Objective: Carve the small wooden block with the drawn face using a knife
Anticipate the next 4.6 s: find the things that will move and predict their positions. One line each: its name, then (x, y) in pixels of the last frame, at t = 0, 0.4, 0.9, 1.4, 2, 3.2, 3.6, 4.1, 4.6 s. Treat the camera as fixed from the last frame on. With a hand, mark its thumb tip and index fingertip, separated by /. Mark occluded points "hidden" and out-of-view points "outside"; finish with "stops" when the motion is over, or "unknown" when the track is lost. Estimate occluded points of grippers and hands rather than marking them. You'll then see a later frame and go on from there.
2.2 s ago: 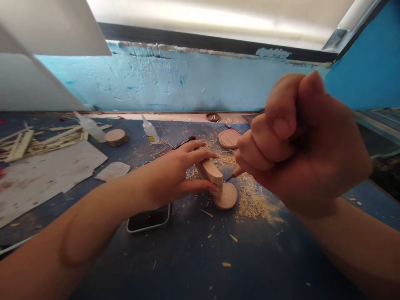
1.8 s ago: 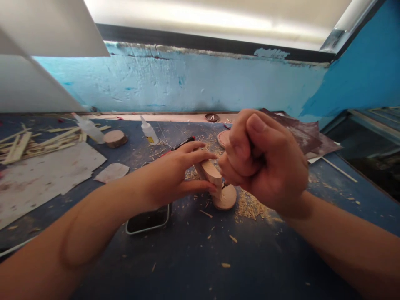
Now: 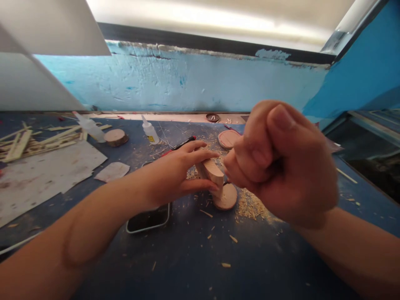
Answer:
small wooden block with drawn face: (212, 175) (210, 174) (210, 174) (207, 173) (212, 173) (207, 171) (205, 179) (211, 194) (201, 187)
wooden-handled carving knife: hidden hidden hidden hidden hidden hidden (230, 170) (255, 172) (231, 177)
left hand: (218, 186)/(218, 170) (217, 185)/(220, 165) (218, 186)/(221, 163) (218, 185)/(220, 162) (218, 185)/(219, 166) (217, 185)/(218, 168) (208, 187)/(203, 173) (207, 198)/(205, 190) (222, 212)/(195, 170)
right hand: (251, 101)/(293, 163) (250, 107)/(272, 158) (250, 102)/(272, 152) (234, 112)/(255, 160) (235, 109)/(256, 161) (221, 125)/(239, 168) (235, 118)/(242, 133) (260, 177)/(253, 174) (238, 175)/(222, 179)

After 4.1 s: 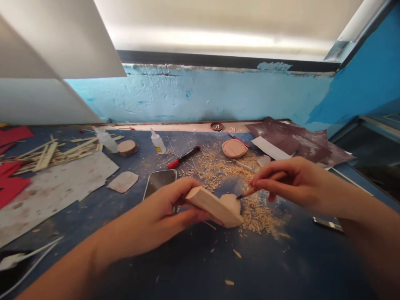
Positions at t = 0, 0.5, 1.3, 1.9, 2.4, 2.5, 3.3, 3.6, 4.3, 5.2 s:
small wooden block with drawn face: (214, 208) (205, 200) (206, 203) (219, 211) (209, 202) (209, 202) (204, 197) (205, 198) (211, 202) (211, 206)
wooden-handled carving knife: (258, 187) (233, 191) (228, 202) (226, 194) (235, 200) (234, 200) (220, 194) (222, 195) (231, 199) (227, 196)
left hand: (210, 212)/(208, 203) (225, 226)/(199, 182) (222, 217)/(196, 185) (223, 224)/(205, 193) (218, 216)/(200, 181) (216, 217)/(198, 181) (220, 212)/(198, 186) (220, 210)/(199, 185) (224, 220)/(202, 186) (222, 222)/(201, 183)
right hand: (262, 191)/(255, 188) (240, 190)/(224, 193) (256, 213)/(227, 205) (252, 209)/(226, 192) (258, 210)/(233, 195) (258, 211)/(233, 196) (247, 208)/(222, 194) (250, 211)/(224, 195) (257, 208)/(233, 197) (251, 208)/(227, 195)

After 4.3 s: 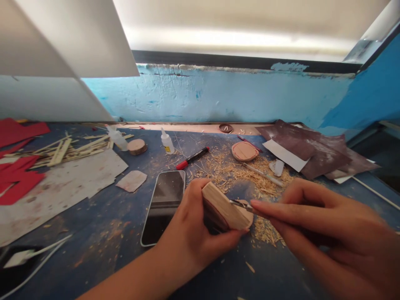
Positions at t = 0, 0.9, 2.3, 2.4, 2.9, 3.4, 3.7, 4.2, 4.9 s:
small wooden block with drawn face: (224, 208) (224, 213) (224, 212) (224, 212) (224, 211) (230, 218) (222, 203) (228, 210) (228, 206)
wooden-handled carving knife: (250, 208) (246, 205) (249, 209) (249, 209) (246, 208) (255, 204) (285, 191) (285, 197) (280, 199)
left hand: (237, 229)/(215, 191) (235, 232)/(214, 187) (229, 231)/(218, 193) (229, 231)/(218, 194) (231, 232)/(218, 195) (232, 239)/(224, 194) (219, 213)/(224, 182) (228, 220)/(236, 188) (229, 219)/(229, 187)
right hand: (280, 220)/(252, 206) (274, 221)/(247, 204) (276, 218)/(250, 205) (275, 218)/(248, 206) (274, 227)/(245, 211) (271, 212)/(256, 202) (292, 176)/(297, 164) (328, 113)/(328, 185) (305, 130)/(346, 169)

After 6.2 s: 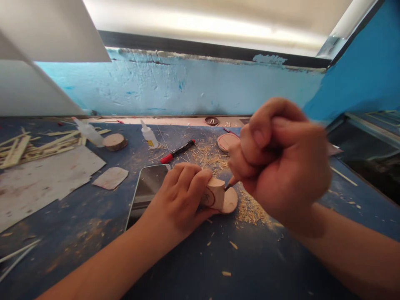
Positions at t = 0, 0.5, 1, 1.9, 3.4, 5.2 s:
small wooden block with drawn face: (212, 194) (212, 193) (213, 193) (212, 194) (212, 195) (196, 193)
wooden-handled carving knife: (233, 182) (232, 186) (232, 186) (232, 185) (227, 195) hidden
left hand: (216, 205)/(212, 178) (216, 203)/(213, 178) (217, 204)/(213, 178) (216, 204)/(212, 178) (218, 206)/(212, 178) (213, 211)/(194, 174)
right hand: (258, 128)/(294, 141) (249, 137)/(275, 152) (246, 134)/(268, 154) (253, 132)/(282, 149) (239, 150)/(252, 168) unknown

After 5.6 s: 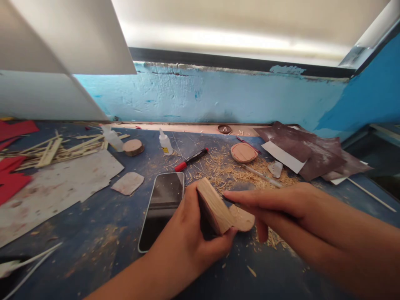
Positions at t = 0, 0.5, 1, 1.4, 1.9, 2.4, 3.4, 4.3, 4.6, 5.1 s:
small wooden block with drawn face: (214, 208) (216, 208) (221, 216) (227, 227) (228, 226) (228, 226) (229, 227) (221, 214) (223, 216) (223, 218)
wooden-handled carving knife: (241, 206) (237, 206) (247, 211) (260, 227) (249, 221) (247, 219) (246, 203) (264, 203) (264, 204) (258, 211)
left hand: (229, 229)/(211, 187) (229, 230)/(210, 186) (221, 238)/(218, 183) (240, 252)/(224, 197) (230, 239)/(225, 199) (230, 239)/(225, 201) (230, 241)/(226, 201) (227, 230)/(211, 184) (225, 233)/(212, 186) (224, 236)/(211, 187)
right hand: (256, 217)/(220, 201) (261, 231)/(229, 207) (263, 232)/(240, 229) (277, 241)/(263, 253) (264, 242)/(251, 247) (262, 238)/(246, 240) (252, 205)/(245, 204) (266, 211)/(243, 194) (266, 209)/(244, 187) (261, 220)/(241, 205)

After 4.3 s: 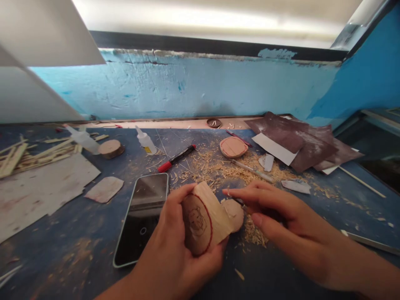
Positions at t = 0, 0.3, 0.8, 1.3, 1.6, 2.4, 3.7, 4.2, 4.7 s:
small wooden block with drawn face: (205, 218) (207, 221) (207, 223) (211, 223) (213, 223) (204, 206) (214, 208) stops
wooden-handled carving knife: (249, 206) (249, 207) (242, 215) (233, 215) (235, 217) (249, 200) (248, 204) (253, 210) (255, 219)
left hand: (212, 235)/(192, 187) (210, 238)/(193, 189) (210, 242)/(192, 190) (211, 240)/(200, 191) (211, 242)/(206, 193) (208, 217)/(202, 181) (212, 220)/(220, 188) (213, 221)/(219, 189) (212, 217)/(222, 190)
right hand: (251, 215)/(226, 197) (252, 211)/(226, 189) (247, 224)/(223, 209) (248, 225)/(223, 210) (247, 228)/(221, 206) (248, 211)/(240, 195) (256, 140)/(243, 166) (260, 159)/(270, 177) (272, 169)/(308, 188)

